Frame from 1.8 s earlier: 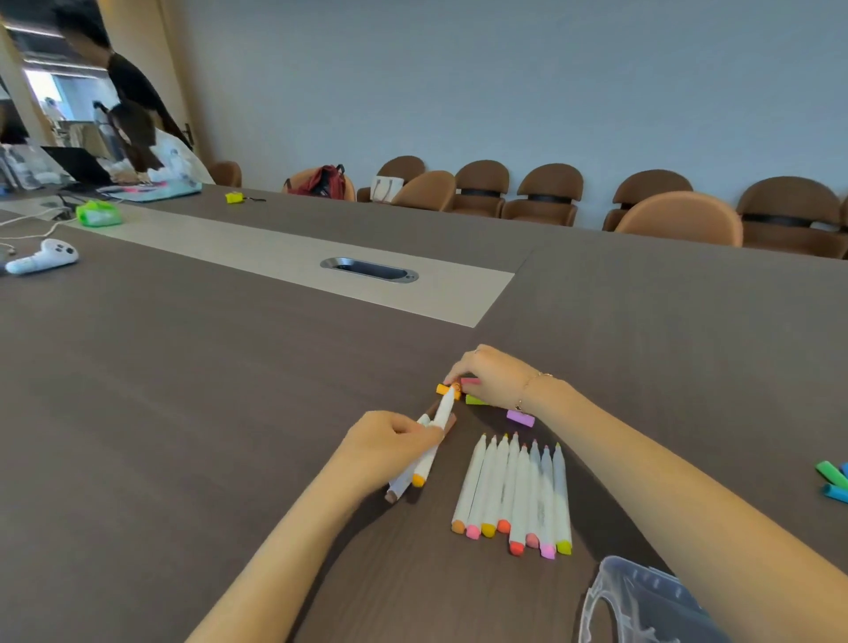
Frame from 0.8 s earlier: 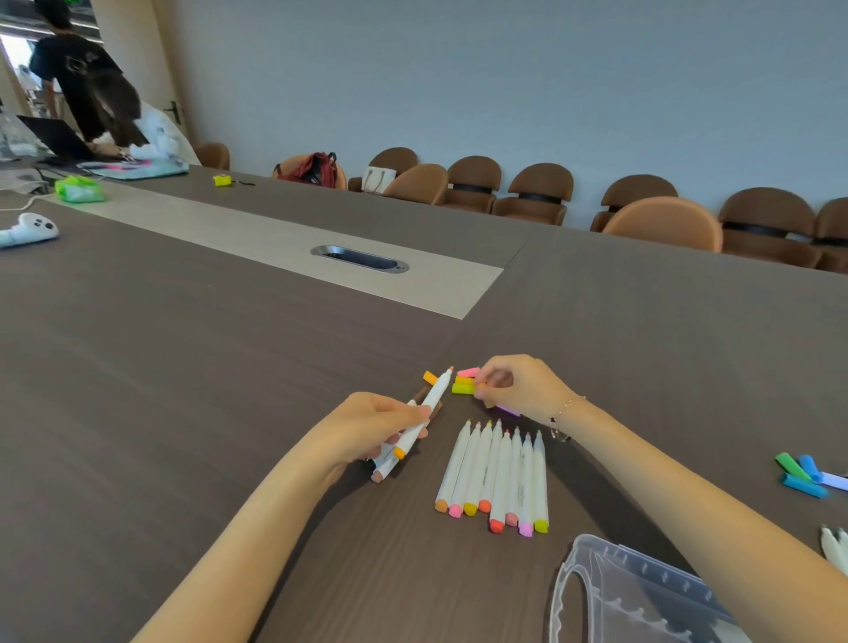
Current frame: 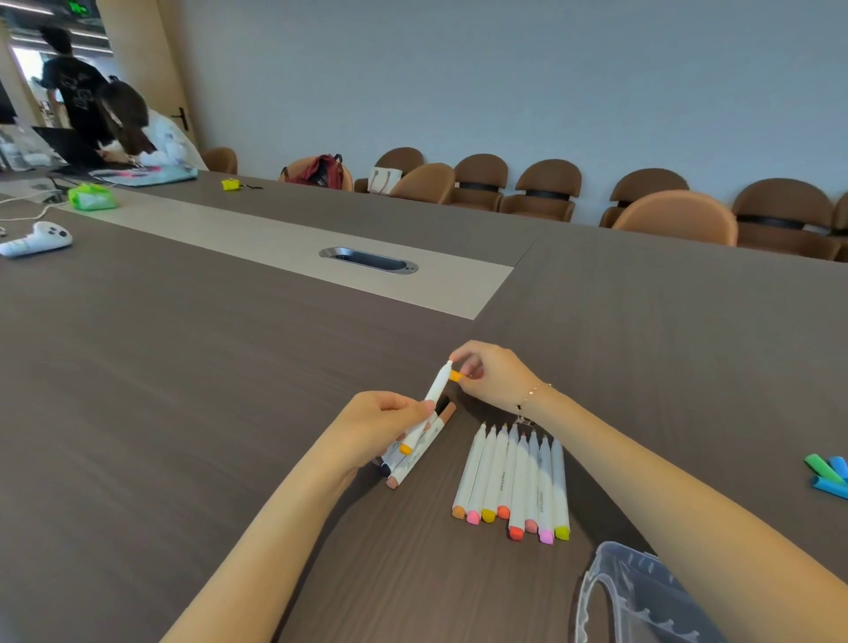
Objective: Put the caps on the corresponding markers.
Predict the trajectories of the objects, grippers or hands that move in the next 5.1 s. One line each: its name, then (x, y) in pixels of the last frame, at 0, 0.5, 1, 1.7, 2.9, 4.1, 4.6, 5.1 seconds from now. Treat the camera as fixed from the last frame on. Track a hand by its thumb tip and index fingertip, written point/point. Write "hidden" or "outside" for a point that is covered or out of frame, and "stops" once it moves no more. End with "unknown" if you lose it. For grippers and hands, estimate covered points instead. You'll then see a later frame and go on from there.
white marker with orange end: (427, 408) (436, 422) (445, 432) (450, 437) (464, 436) stops
white marker with tan end: (469, 472) (469, 472) (469, 472) (469, 472) (471, 457) (467, 430) (470, 424) (463, 433)
orange marker cap: (456, 377) (484, 372) (488, 378) (474, 387) (470, 415) stops
tan marker cap: hidden (499, 400) (499, 400) hidden (495, 399) (499, 399) (489, 391) (477, 413)
left hand: (432, 396)/(430, 413) (442, 403)/(443, 427) (450, 412)/(450, 434) (456, 417)/(456, 435) (477, 449)/(461, 460) (464, 425)/(460, 431) (464, 421)/(465, 425) (510, 456)/(484, 453)
right hand: (458, 377)/(450, 359) (491, 355)/(479, 355) (488, 355)/(478, 357) (474, 363)/(469, 370) (496, 396)/(490, 389) (499, 381)/(493, 387) (485, 372)/(484, 381) (514, 365)/(501, 361)

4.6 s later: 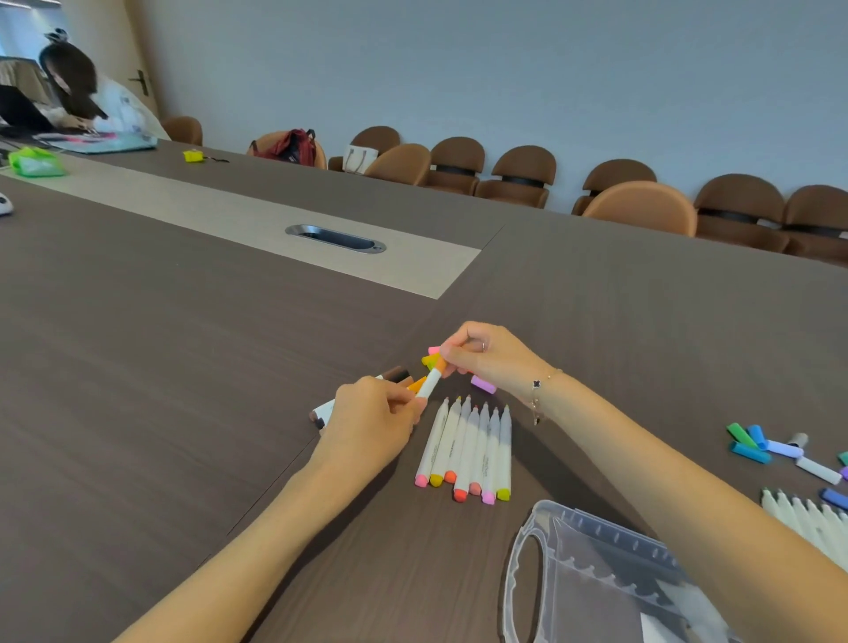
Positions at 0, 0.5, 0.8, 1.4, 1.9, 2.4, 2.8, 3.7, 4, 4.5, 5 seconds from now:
white marker with pink end: (432, 443) (437, 435) (433, 437) (425, 393) (430, 393) (421, 401) (424, 400) (432, 412) (411, 424) (423, 415) (423, 415)
tan marker cap: (441, 365) (430, 386) stops
pink marker cap: (435, 350) (435, 350) (439, 350) (469, 353) (475, 352) (484, 358) (474, 364) (449, 362) (445, 397) (437, 396) (437, 396)
left hand: (416, 393)/(418, 398) (458, 425)/(435, 424) (444, 435)/(428, 441) (427, 390)/(424, 398) (431, 390)/(427, 394) (422, 393)/(423, 387) (425, 392)/(428, 385) (439, 401)/(434, 416) (437, 411)/(399, 422) (463, 439)/(444, 444) (469, 448)/(448, 448)
right hand: (439, 346)/(438, 356) (471, 342)/(459, 339) (438, 348)/(436, 348) (474, 347)/(465, 355) (482, 342)/(468, 349) (479, 355)/(470, 354) (472, 349)/(464, 351) (441, 329)/(430, 342) (519, 341)/(501, 347) (441, 352)/(430, 343) (435, 364)/(434, 357)

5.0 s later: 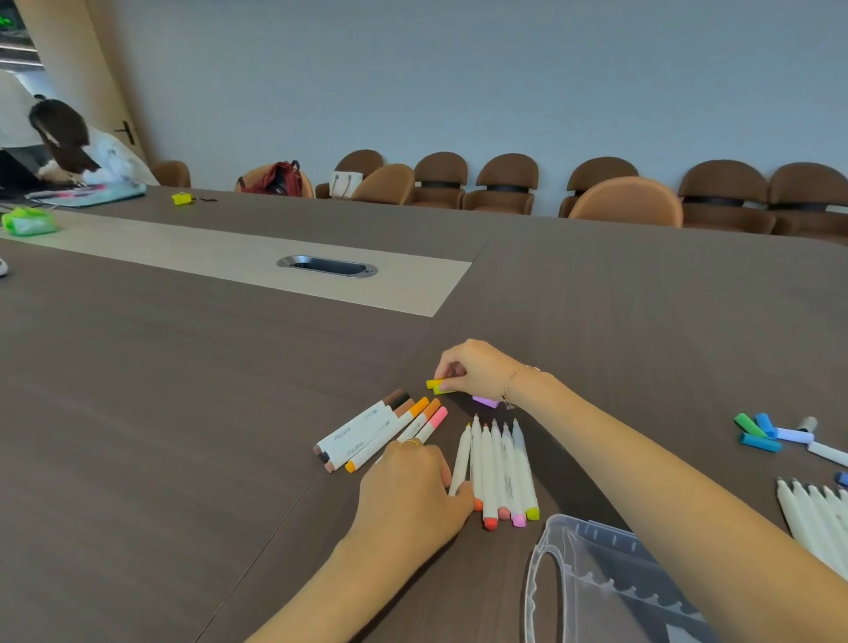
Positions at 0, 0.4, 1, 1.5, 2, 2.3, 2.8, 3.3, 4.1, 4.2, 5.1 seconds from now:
white marker with mustard yellow end: (458, 471) (427, 429) (427, 418) (433, 422) (442, 444) (436, 436) (453, 439) stops
white marker with orange-red end: (476, 463) (476, 463) (476, 463) (476, 463) (476, 463) (476, 463) (483, 464) (481, 478) (458, 442) (455, 439) (454, 431)
mustard yellow marker cap: (435, 383) (447, 361) (466, 368) (460, 381) (450, 393) (463, 397) (471, 416) stops
red marker cap: (469, 383) (469, 383) (469, 383) (469, 383) (469, 383) (469, 383) (469, 383) (480, 388) (510, 397) stops
left hand: (475, 467)/(455, 469) (422, 433)/(417, 443) (422, 419)/(422, 433) (425, 419)/(436, 429) (443, 442)/(447, 446) (440, 430)/(432, 427) (506, 465)/(493, 465) (482, 490)/(473, 481) (455, 445)/(454, 454) (452, 441)/(451, 450) (454, 436)/(452, 441)
right hand: (435, 384)/(434, 376) (449, 364)/(442, 358) (473, 353)/(467, 354) (463, 366)/(457, 371) (447, 376)/(443, 383) (486, 334)/(474, 328) (473, 376)/(465, 374) (478, 384)/(472, 381) (504, 387)/(502, 387) (494, 384)/(495, 383) (477, 355)/(474, 361)

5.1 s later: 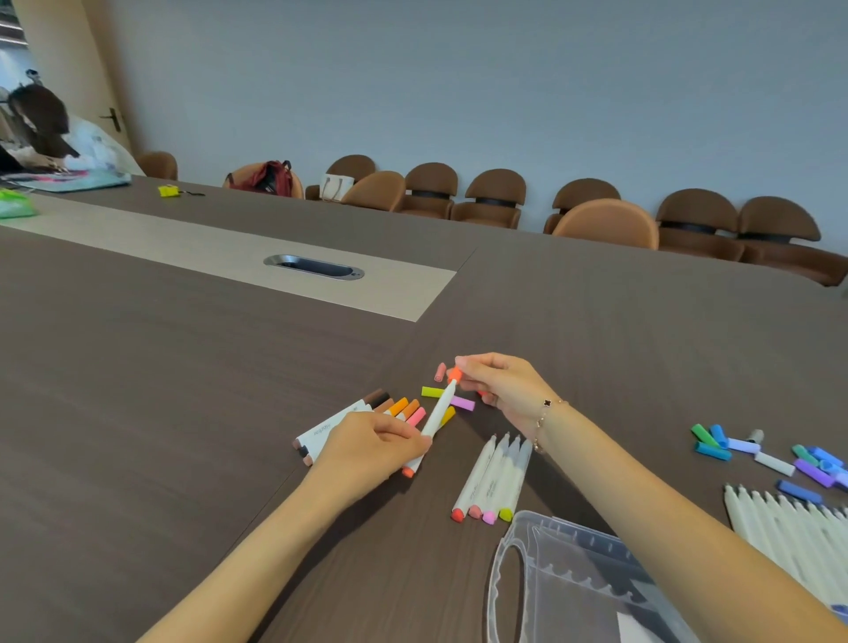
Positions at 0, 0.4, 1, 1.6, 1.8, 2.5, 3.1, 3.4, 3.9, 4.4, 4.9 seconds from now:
white marker with orange-red end: (431, 427) (428, 425) (431, 452) (448, 444) stops
white marker with red end: (474, 479) (474, 479) (474, 479) (474, 478) (463, 484) (447, 450) (449, 442) (449, 438) (458, 446) stops
white marker with salmon end: (490, 476) (490, 476) (490, 476) (490, 476) (490, 476) (490, 476) (490, 476) (490, 476) (492, 474) (473, 476) (460, 440)
orange-red marker cap: (454, 375) (452, 383) (454, 420) stops
red marker cap: (484, 396) (486, 394) (486, 394) (499, 387) (504, 385) (485, 405) (474, 398) (480, 401) (474, 424) stops
salmon marker cap: (440, 371) (440, 371) (440, 371) (440, 371) (440, 371) (440, 371) (440, 371) (440, 371) (440, 371) (440, 373) (521, 382)
left hand: (430, 433)/(428, 438) (424, 430)/(424, 429) (427, 449)/(423, 441) (475, 483)/(463, 483) (460, 488)/(452, 487) (435, 455)/(427, 454) (435, 444)/(442, 449) (435, 436)/(438, 430) (502, 474)/(488, 482) (471, 485)/(462, 479) (452, 450)/(452, 454)
right hand: (456, 359)/(453, 364) (454, 364)/(456, 373) (485, 366)/(479, 363) (498, 384)/(494, 374) (502, 377)/(495, 372) (488, 391)/(479, 388) (477, 378)/(467, 381) (483, 384)/(472, 385) (480, 390)/(470, 390) (453, 379)/(424, 366) (525, 375)/(516, 374)

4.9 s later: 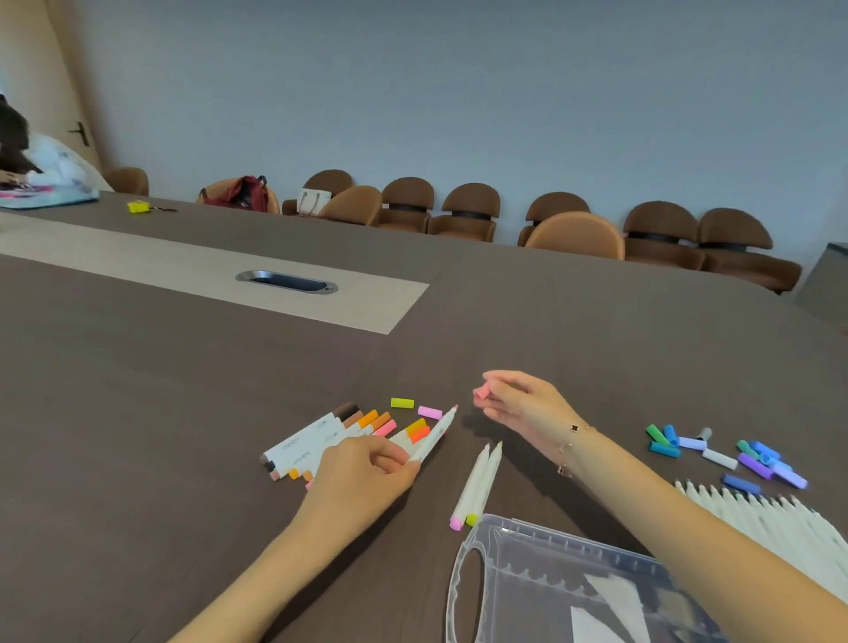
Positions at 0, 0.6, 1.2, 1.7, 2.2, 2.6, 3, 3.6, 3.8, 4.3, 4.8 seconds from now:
white marker with lilac end: (470, 488) (470, 488) (470, 488) (470, 488) (471, 480) (432, 484) (389, 433) (405, 433) (411, 432) stops
salmon marker cap: (484, 390) (474, 408) (453, 408) (464, 411) (447, 433) stops
lilac marker cap: (429, 412) (429, 412) (429, 412) (429, 412) (429, 412) (429, 412) (439, 413) (493, 384) (479, 389) (463, 400) (474, 401)
left hand: (417, 458)/(416, 461) (427, 464)/(424, 466) (402, 448)/(406, 440) (429, 451)/(427, 443) (479, 476)/(466, 485) (434, 483)/(418, 482) (387, 434)/(378, 436) (404, 429)/(401, 429) (407, 427)/(404, 423) (414, 433)/(413, 431) (414, 432)/(412, 433)
right hand: (488, 383)/(479, 382) (479, 401)/(468, 395) (456, 403)/(447, 403) (471, 402)/(463, 396) (511, 383)/(494, 385) (439, 401)/(436, 399) (442, 404)/(439, 412) (493, 372)/(482, 391) (480, 376)/(469, 395) (461, 386)/(451, 398) (469, 387)/(462, 389)

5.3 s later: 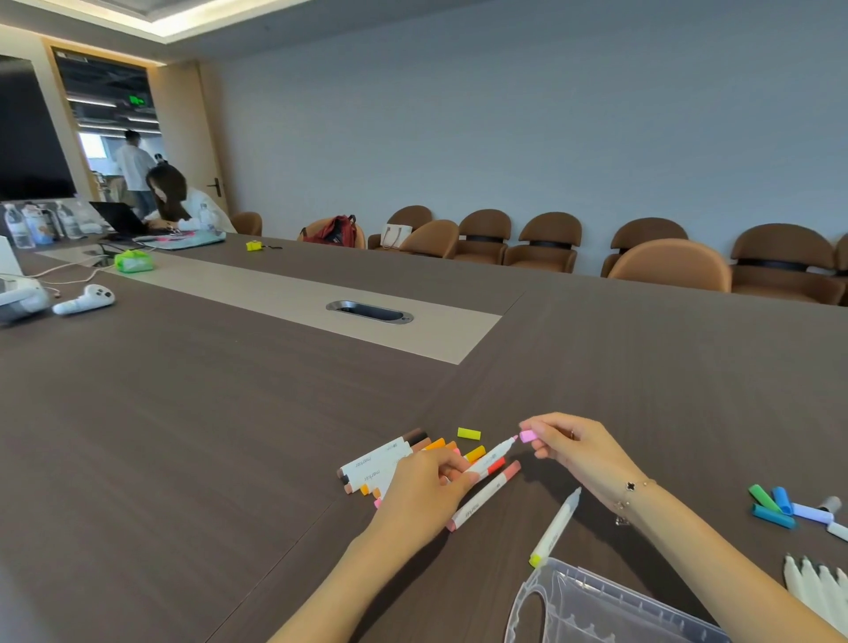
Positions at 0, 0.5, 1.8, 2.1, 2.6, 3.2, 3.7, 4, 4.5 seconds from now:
white marker with lilac end: (478, 468) (481, 474) (487, 508) stops
white marker with lime end: (556, 528) (556, 528) (444, 457) (431, 437) (487, 476) (486, 478) (488, 479) (502, 500) (513, 514)
lilac marker cap: (527, 435) (516, 442) (519, 486) stops
lime marker cap: (469, 434) (469, 434) (469, 434) (473, 433) (530, 429) (538, 445) (523, 445) (529, 465) (547, 497)
left hand: (476, 462)/(476, 459) (484, 467)/(484, 463) (448, 453)/(445, 466) (433, 429)/(430, 443) (490, 466)/(485, 478) (491, 468)/(486, 474) (494, 466)/(498, 455) (511, 487)/(509, 490) (524, 503)/(506, 485)
right hand: (529, 424)/(516, 425) (516, 424)/(506, 429) (491, 418)/(484, 418) (469, 428)/(467, 429) (534, 416)/(527, 416) (540, 432)/(527, 433) (521, 428)/(514, 429) (530, 437)/(521, 440) outside

